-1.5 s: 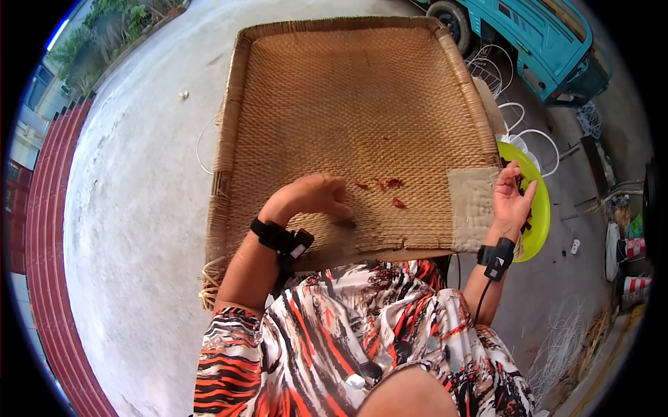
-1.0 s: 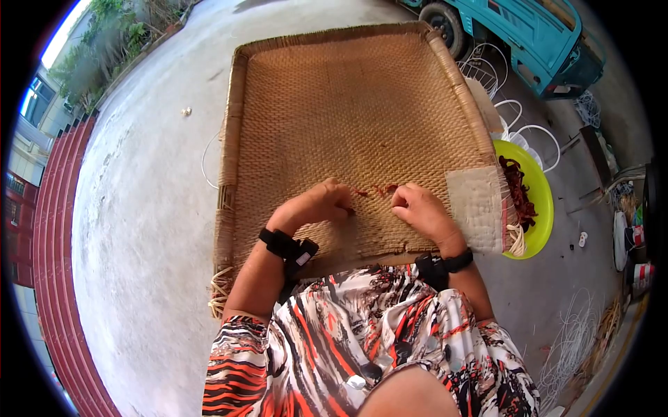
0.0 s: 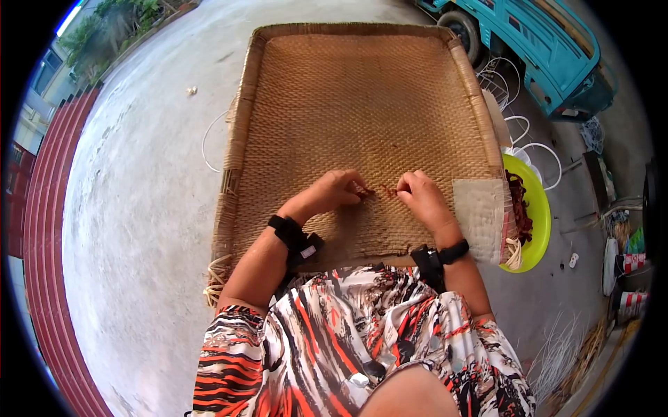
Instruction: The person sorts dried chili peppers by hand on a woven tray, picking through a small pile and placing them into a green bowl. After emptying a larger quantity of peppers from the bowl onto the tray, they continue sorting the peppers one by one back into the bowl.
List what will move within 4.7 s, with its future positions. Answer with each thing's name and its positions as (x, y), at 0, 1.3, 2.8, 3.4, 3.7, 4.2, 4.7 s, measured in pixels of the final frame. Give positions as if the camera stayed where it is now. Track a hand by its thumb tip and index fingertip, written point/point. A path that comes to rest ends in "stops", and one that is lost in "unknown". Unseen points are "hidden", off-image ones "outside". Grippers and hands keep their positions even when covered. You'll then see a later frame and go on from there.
lime green plastic bowl: (525, 214) (525, 214) (520, 212) (536, 212) (572, 202) (508, 134) (464, 112)
pile of dried red chili peppers: (519, 207) (519, 207) (516, 206) (530, 208) (567, 198) (498, 131) (443, 133)
small red chili scraps: (394, 193) (372, 180) hidden hidden hidden hidden hidden
left hand: (357, 202)/(363, 186) (369, 185)/(368, 183) (368, 200)/(372, 191) (365, 201)/(368, 192) (367, 201)/(372, 192) (368, 189)/(368, 183) (359, 177)/(357, 162)
right hand: (401, 193)/(404, 188) (368, 188)/(372, 182) (526, 252)/(520, 244) (530, 254)/(528, 250) (559, 248)/(560, 246) (527, 211)/(538, 198) (508, 194)/(526, 176)

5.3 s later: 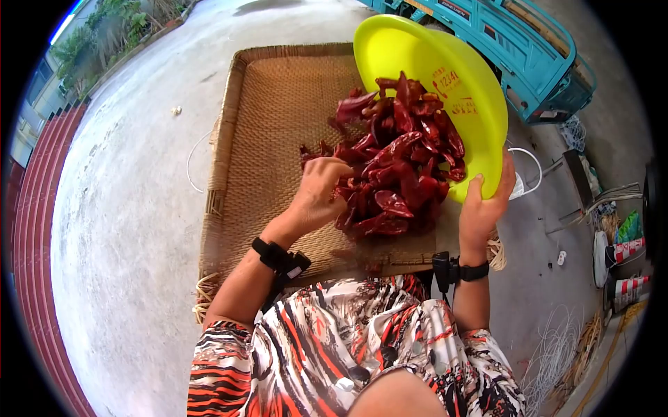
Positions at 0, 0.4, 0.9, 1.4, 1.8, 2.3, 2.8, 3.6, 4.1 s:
lime green plastic bowl: (438, 106) (436, 101) (399, 101) (403, 101) (445, 94) (477, 101) (450, 132) stops
pink striped folding stool: (497, 207) (497, 207) (497, 207) (497, 207) (497, 207) (497, 207) (497, 207) (487, 210) (477, 327)
pile of dried red chili peppers: (395, 158) (380, 159) (362, 172) (361, 175) (346, 181) stops
left hand: (335, 198)/(352, 171) (367, 269)/(386, 255) (341, 228)/(337, 218) (324, 221)/(323, 201) (345, 261)/(349, 240) (357, 258)/(362, 243) (357, 233)/(351, 224) (359, 234)/(358, 229) (352, 231)/(352, 227)
right hand: (483, 179)/(499, 149) (480, 187)/(498, 159) (453, 195)/(472, 171) (461, 194)/(482, 168) (485, 188)/(502, 172) (503, 183)/(525, 172) (534, 207)/(536, 201) (464, 256)/(464, 253) (469, 355)/(467, 359)

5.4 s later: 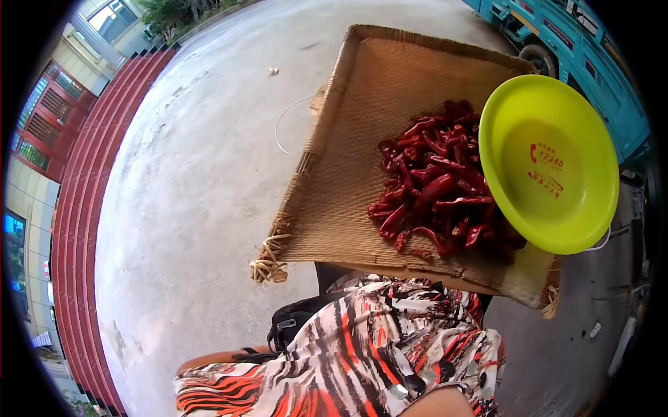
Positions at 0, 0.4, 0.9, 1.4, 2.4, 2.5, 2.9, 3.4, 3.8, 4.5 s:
left hand: (298, 349)/(301, 348) (285, 363)/(287, 361) (294, 361)/(295, 359) (275, 369)/(276, 363) (240, 242)/(253, 248) (236, 251)/(252, 256) (228, 248)/(244, 256) (276, 342)/(279, 346) (287, 320)/(296, 318) (241, 253)/(247, 261)
right hand: (475, 359)/(477, 357) (481, 357)/(482, 355) (484, 356)/(485, 353) (492, 355)/(492, 352) (503, 351)/(502, 347) (505, 348)/(504, 345) (509, 341)/(508, 338) (506, 338)/(504, 333) (502, 341)/(500, 334) (483, 288)/(479, 284)

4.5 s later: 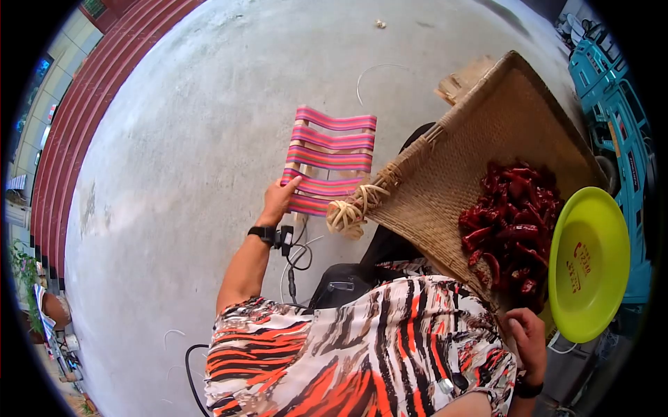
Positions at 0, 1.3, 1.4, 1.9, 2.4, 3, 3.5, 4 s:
lime green plastic bowl: (589, 264) (588, 266) (588, 267) (609, 221) (413, 89) (348, 121) (352, 125) (368, 115)
pink striped folding stool: (329, 161) (359, 153) (355, 154) (333, 135) hidden hidden (311, 157) (311, 157)
left hand: (298, 178)/(296, 188) (326, 157)/(320, 166) (323, 164)/(319, 173) (341, 158)/(350, 165) (296, 146)/(305, 141) (288, 164)/(286, 153) (308, 167)/(316, 168) (321, 148)/(331, 151)
right hand: (512, 325)/(510, 320) (584, 326)/(591, 330) (583, 328)/(585, 326) (596, 308)/(595, 296) (504, 169)/(481, 163) (490, 213)/(477, 201) (553, 247)/(548, 239) (567, 261)/(565, 254)

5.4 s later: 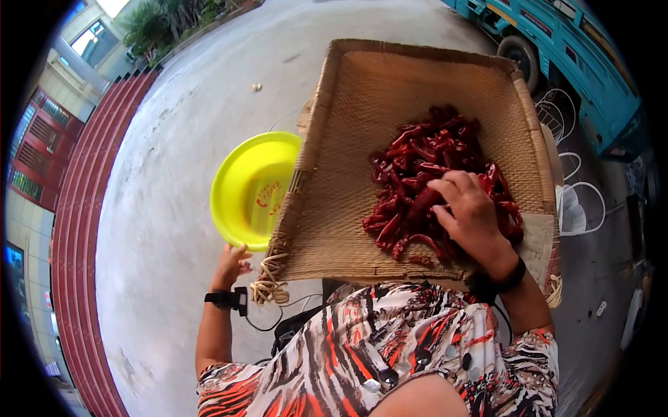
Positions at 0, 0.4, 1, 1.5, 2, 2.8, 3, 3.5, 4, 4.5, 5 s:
dried red chili pepper: (424, 201) (423, 206) (437, 182) (431, 178) hidden hidden hidden hidden hidden hidden hidden
dried red chili pepper: hidden hidden hidden hidden (441, 173) (441, 175) (400, 145) hidden hidden hidden hidden
dried red chili pepper: hidden hidden hidden hidden hidden hidden hidden (431, 190) (433, 172) hidden hidden
left hand: (242, 245)/(234, 240) (208, 286)/(213, 193) (445, 148)/(438, 135) (420, 170)/(421, 181) (273, 163)/(260, 157) (426, 178)/(426, 174) (386, 151)/(380, 147) (350, 164)/(350, 137) (415, 163)/(417, 167) (266, 154)/(246, 141) (437, 190)/(418, 198)
right hand: (441, 205)/(436, 185) (435, 207)/(430, 191) (444, 189)/(449, 170) (459, 180)/(448, 174) (460, 183)/(461, 166) (462, 175)/(454, 171) (458, 181)/(459, 174) (452, 193)/(455, 185) (460, 191)/(461, 181) (460, 207)/(457, 197) (460, 198)/(456, 188)

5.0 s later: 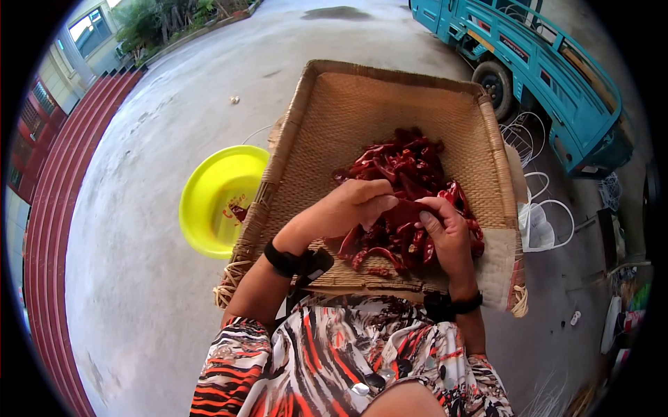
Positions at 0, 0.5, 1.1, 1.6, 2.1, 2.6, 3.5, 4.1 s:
dried red chili pepper: (405, 211) (270, 109) (249, 178) hidden hidden hidden hidden hidden
dried red chili pepper: hidden (421, 192) (421, 187) (305, 152) hidden hidden hidden hidden
dried red chili pepper: hidden hidden hidden (433, 244) (435, 222) (418, 199) hidden hidden
dried red chili pepper: hidden hidden hidden hidden hidden hidden (422, 193) (398, 192)
left hand: (398, 203)/(380, 211) (250, 126)/(264, 136) (356, 157)/(350, 149) (298, 140)/(291, 128) (387, 214)/(397, 186) (399, 210)/(400, 198) (292, 157)/(287, 144) (381, 185)/(379, 200)
right hand: (422, 212)/(418, 202) (428, 207)/(435, 189) (427, 207)/(436, 185) (445, 244)/(436, 231) (449, 224)/(452, 213) (443, 205)/(443, 194) (429, 197)/(429, 184) (417, 198)/(412, 192)

